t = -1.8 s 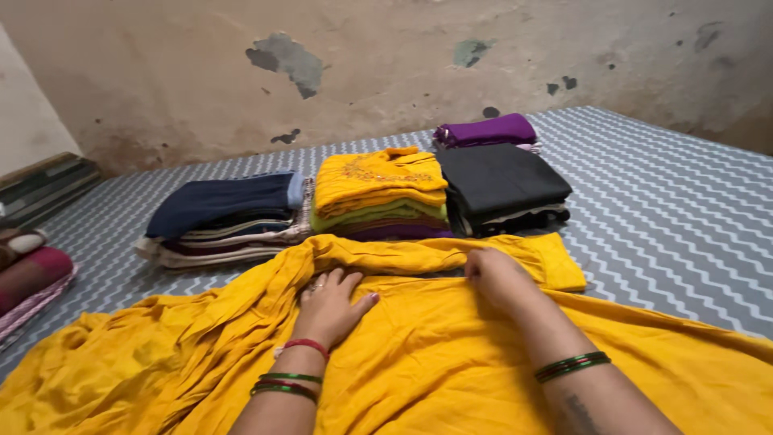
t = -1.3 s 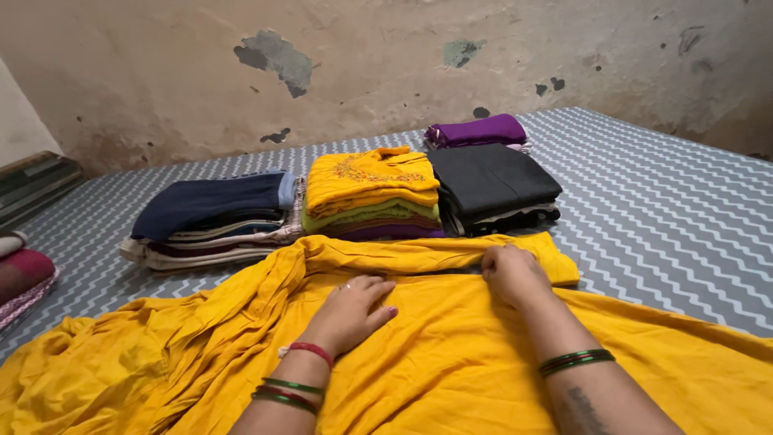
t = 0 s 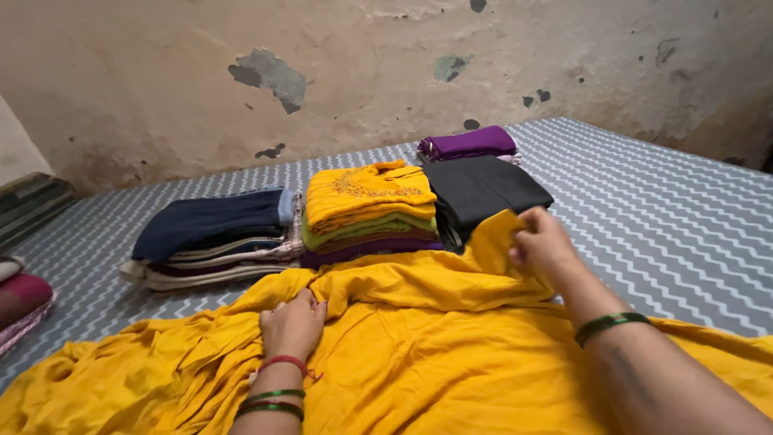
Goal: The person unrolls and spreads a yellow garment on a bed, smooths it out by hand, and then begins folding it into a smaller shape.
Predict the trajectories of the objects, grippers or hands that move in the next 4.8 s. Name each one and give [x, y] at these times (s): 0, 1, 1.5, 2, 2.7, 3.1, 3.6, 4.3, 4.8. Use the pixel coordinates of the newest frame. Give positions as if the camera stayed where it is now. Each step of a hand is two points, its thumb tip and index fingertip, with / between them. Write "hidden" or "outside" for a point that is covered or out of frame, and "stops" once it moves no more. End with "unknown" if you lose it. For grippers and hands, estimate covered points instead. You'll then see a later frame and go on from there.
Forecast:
yellow salwar trousers: [393, 344] [436, 338] [406, 344] outside outside outside outside outside outside
left hand: [324, 305]/[313, 311] [327, 254]/[315, 246] [233, 147]/[235, 134] outside outside outside outside outside outside
right hand: [512, 241]/[513, 230] [631, 220]/[637, 207] [608, 222]/[603, 209] [731, 364]/[721, 342] outside/[765, 336] [734, 361]/[700, 326] outside outside outside

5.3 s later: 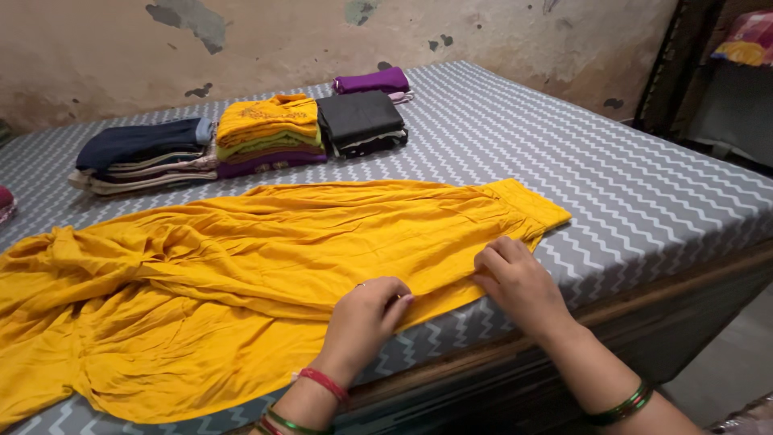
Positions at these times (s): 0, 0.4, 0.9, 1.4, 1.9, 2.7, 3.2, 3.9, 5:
yellow salwar trousers: [260, 275] [260, 277] [250, 276] [250, 280] [252, 279] [297, 263] [294, 275] [269, 289] [262, 292]
left hand: [410, 300]/[404, 299] [409, 303]/[403, 301] [417, 325]/[416, 319] [420, 322]/[418, 318] [414, 329]/[417, 327] [309, 286]/[313, 271] [286, 272]/[282, 272] [270, 343]/[264, 340] [262, 385]/[255, 380]
right hand: [473, 279]/[480, 263] [483, 266]/[485, 259] [515, 278]/[502, 264] [514, 257]/[508, 249] [533, 269]/[522, 259] [443, 302]/[442, 291] [439, 306]/[442, 297] [422, 321]/[421, 292] [419, 339]/[407, 327]

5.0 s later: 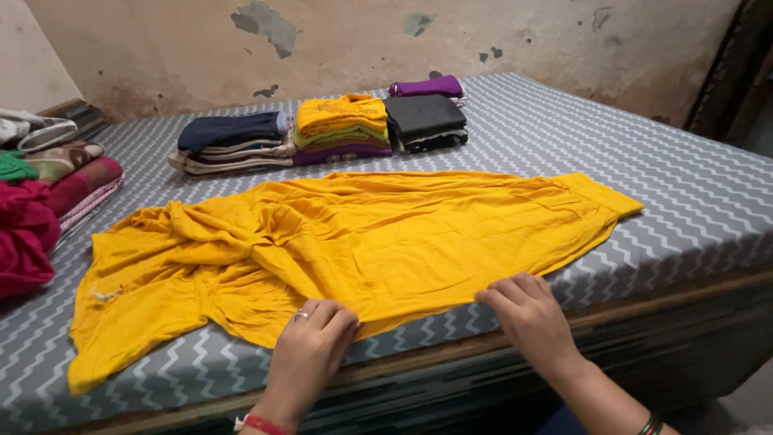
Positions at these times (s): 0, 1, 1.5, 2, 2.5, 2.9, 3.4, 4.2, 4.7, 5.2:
left hand: [356, 331]/[351, 326] [466, 297]/[462, 297] [470, 313]/[466, 303] [329, 297]/[333, 285] [328, 277]/[326, 263] [333, 266]/[329, 259] [324, 262]/[329, 245] [275, 343]/[279, 331] [327, 348]/[319, 333] [444, 319]/[443, 303]
right hand: [493, 306]/[483, 293] [548, 264]/[542, 259] [558, 284]/[555, 274] [405, 319]/[403, 293] [399, 286]/[404, 280] [401, 277]/[404, 281] [395, 294]/[401, 290] [408, 331]/[406, 323] [409, 341]/[403, 332] [572, 256]/[577, 249]

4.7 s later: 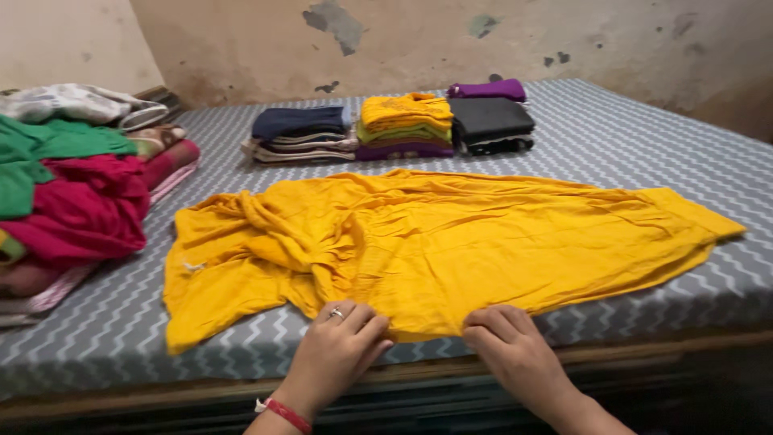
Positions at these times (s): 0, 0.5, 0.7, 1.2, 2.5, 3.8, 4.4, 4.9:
yellow salwar trousers: [425, 248] [404, 247] [397, 250] [402, 251] [393, 249] [424, 234] [442, 235] [437, 236]
left hand: [389, 342]/[381, 326] [510, 326]/[511, 309] [526, 321]/[522, 309] [519, 316]/[524, 313] [620, 295]/[633, 275] [279, 288]/[264, 264] [292, 214]/[296, 214] [294, 224]/[285, 223]
right hand: [472, 345]/[467, 335] [654, 274]/[662, 267] [656, 276]/[653, 265] [662, 278]/[650, 272] [626, 241]/[661, 225] [306, 234]/[309, 234] [356, 217]/[357, 210] [342, 216]/[347, 203]

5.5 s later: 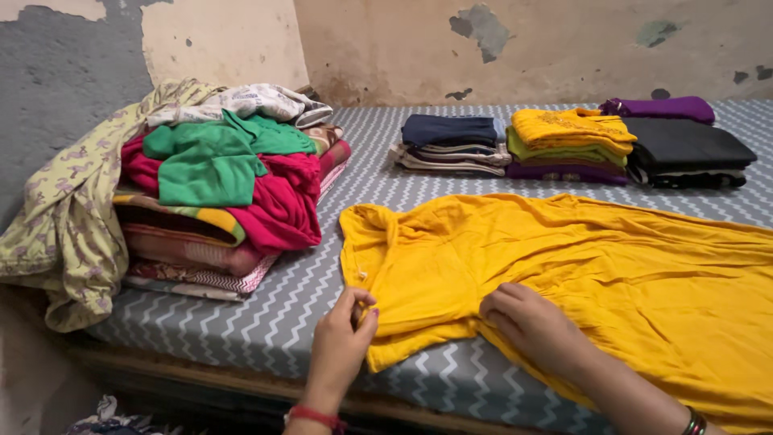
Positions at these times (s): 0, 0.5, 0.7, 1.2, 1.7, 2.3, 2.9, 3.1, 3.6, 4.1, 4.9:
yellow salwar trousers: [616, 280] [608, 277] [599, 272] [596, 279] [589, 285] [598, 275] [594, 281] [595, 280] [559, 272] [556, 244] [527, 246]
left hand: [375, 318]/[368, 309] [416, 348]/[407, 327] [417, 347]/[409, 320] [387, 282]/[381, 272] [355, 278]/[348, 270] [394, 272]/[371, 268] [353, 282]/[339, 286] [356, 278]/[338, 281] [372, 179]/[362, 176] [357, 217]/[331, 211] [334, 214]/[334, 214]
right hand: [489, 320]/[486, 314] [403, 274]/[411, 263] [407, 286]/[402, 258] [417, 275]/[410, 263] [394, 290]/[394, 267] [390, 313]/[397, 305] [379, 320]/[375, 309] [358, 354]/[359, 338] [412, 202]/[408, 205] [420, 215]/[420, 196] [346, 212]/[363, 210]

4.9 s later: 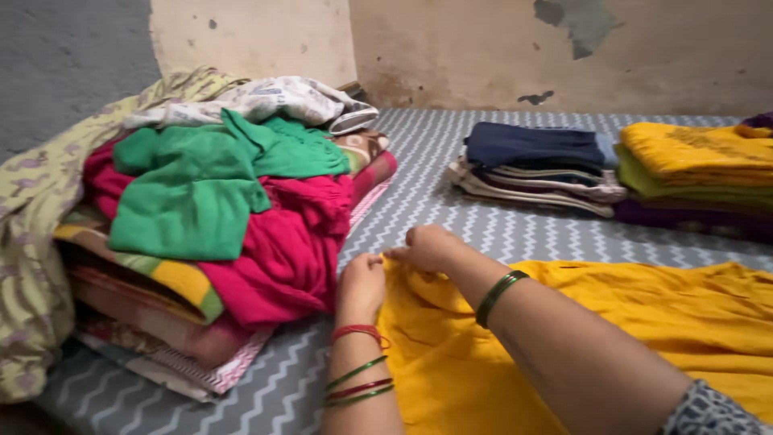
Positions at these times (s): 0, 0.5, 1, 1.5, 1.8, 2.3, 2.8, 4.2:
yellow salwar trousers: [676, 356] [641, 362] [684, 370] [695, 373] [690, 374] [667, 366] [655, 373] [694, 383]
left hand: [378, 259]/[378, 257] [363, 268]/[359, 256] [360, 263]/[352, 257] [349, 268]/[351, 246] [351, 267]/[349, 247] [349, 270]/[349, 247] [354, 270]/[350, 246] [448, 288]/[426, 257]
right hand: [393, 256]/[415, 254] [416, 248]/[413, 239] [509, 289]/[504, 270] [505, 293]/[500, 298] [506, 276]/[497, 271] [505, 222]/[496, 221] [515, 282]/[518, 281] [653, 255]/[649, 256]

